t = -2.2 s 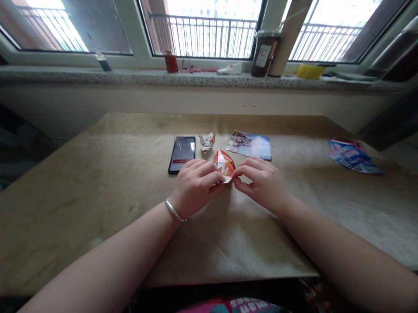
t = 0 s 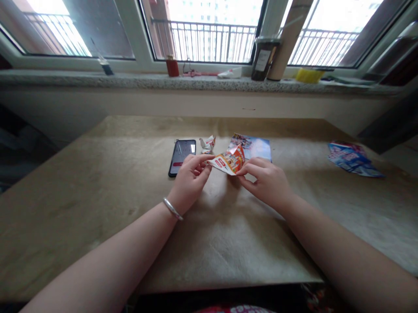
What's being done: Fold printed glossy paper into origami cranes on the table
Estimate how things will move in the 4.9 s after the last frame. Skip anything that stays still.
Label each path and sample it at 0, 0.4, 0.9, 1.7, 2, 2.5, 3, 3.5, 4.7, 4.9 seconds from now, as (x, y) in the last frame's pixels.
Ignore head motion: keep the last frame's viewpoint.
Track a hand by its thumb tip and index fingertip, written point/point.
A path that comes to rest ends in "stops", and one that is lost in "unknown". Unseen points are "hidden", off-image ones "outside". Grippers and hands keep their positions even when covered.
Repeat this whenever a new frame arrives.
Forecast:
orange and blue glossy folded paper: (229, 161) (226, 165) (226, 170) (227, 168) (223, 174) stops
left hand: (211, 167)/(214, 160) (210, 170)/(209, 169) (208, 171)/(208, 165) (213, 175)/(223, 173) (213, 173)/(214, 170) (214, 179)/(210, 176) (221, 193)/(226, 190) (222, 199)/(227, 190) (224, 203)/(233, 189) (223, 203)/(233, 189)
right hand: (240, 175)/(240, 178) (236, 179)/(237, 182) (239, 176)/(238, 177) (236, 182)/(235, 183) (236, 188)/(236, 191) (240, 189)/(239, 190) (240, 183)/(235, 183) (239, 180)/(236, 182) (241, 170)/(241, 171) (242, 170)/(241, 171)

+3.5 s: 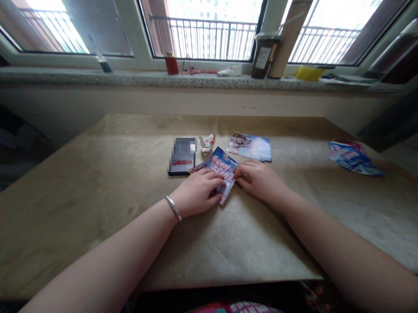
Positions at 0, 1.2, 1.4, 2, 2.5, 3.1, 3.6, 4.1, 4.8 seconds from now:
orange and blue glossy folded paper: (221, 171) (221, 171) (221, 170) (222, 171) (223, 173) (222, 173) (223, 173) (225, 176) (225, 180)
left hand: (222, 197)/(227, 188) (223, 201)/(233, 187) (223, 201)/(232, 187) (224, 200)/(226, 179) (222, 200)/(226, 180) (224, 200)/(222, 176) (224, 200)/(221, 163) (224, 202)/(223, 159) (224, 195)/(226, 155)
right hand: (239, 178)/(235, 180) (241, 168)/(241, 169) (241, 167)/(241, 169) (240, 171)/(238, 172) (237, 176)/(235, 176) (241, 172)/(241, 170) (238, 175)/(235, 163) (239, 172)/(239, 162) (236, 177)/(239, 180)

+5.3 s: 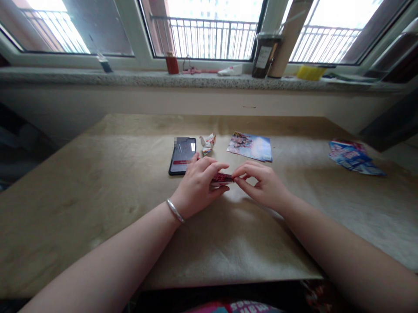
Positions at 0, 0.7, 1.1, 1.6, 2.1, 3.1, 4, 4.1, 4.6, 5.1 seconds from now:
orange and blue glossy folded paper: (222, 180) (226, 180) (227, 165) (228, 167) (229, 167) (228, 171) stops
left hand: (227, 186)/(227, 168) (230, 185)/(230, 178) (224, 176)/(225, 175) (222, 173)/(222, 173) (222, 174)/(223, 173) (226, 181)/(226, 181) (226, 181)/(223, 184) stops
right hand: (237, 180)/(233, 182) (235, 180)/(235, 179) (241, 174)/(239, 173) (240, 176)/(236, 175) (241, 175)/(236, 175) (236, 181)/(233, 183) (234, 183)/(229, 184) (234, 182)/(230, 183) (234, 182)/(233, 183) (236, 180)/(235, 182)

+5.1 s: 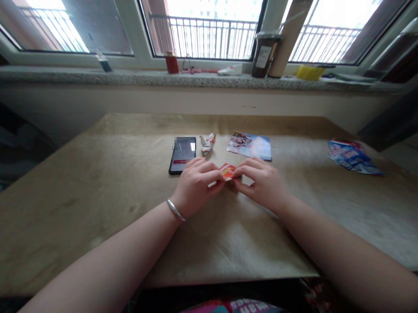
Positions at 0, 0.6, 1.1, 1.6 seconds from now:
left hand: (226, 179)/(224, 184) (226, 179)/(223, 183) (226, 179)/(222, 183) (217, 174)/(220, 173)
right hand: (236, 179)/(235, 181) (238, 177)/(236, 178) (239, 178)/(237, 179) (242, 173)/(242, 175)

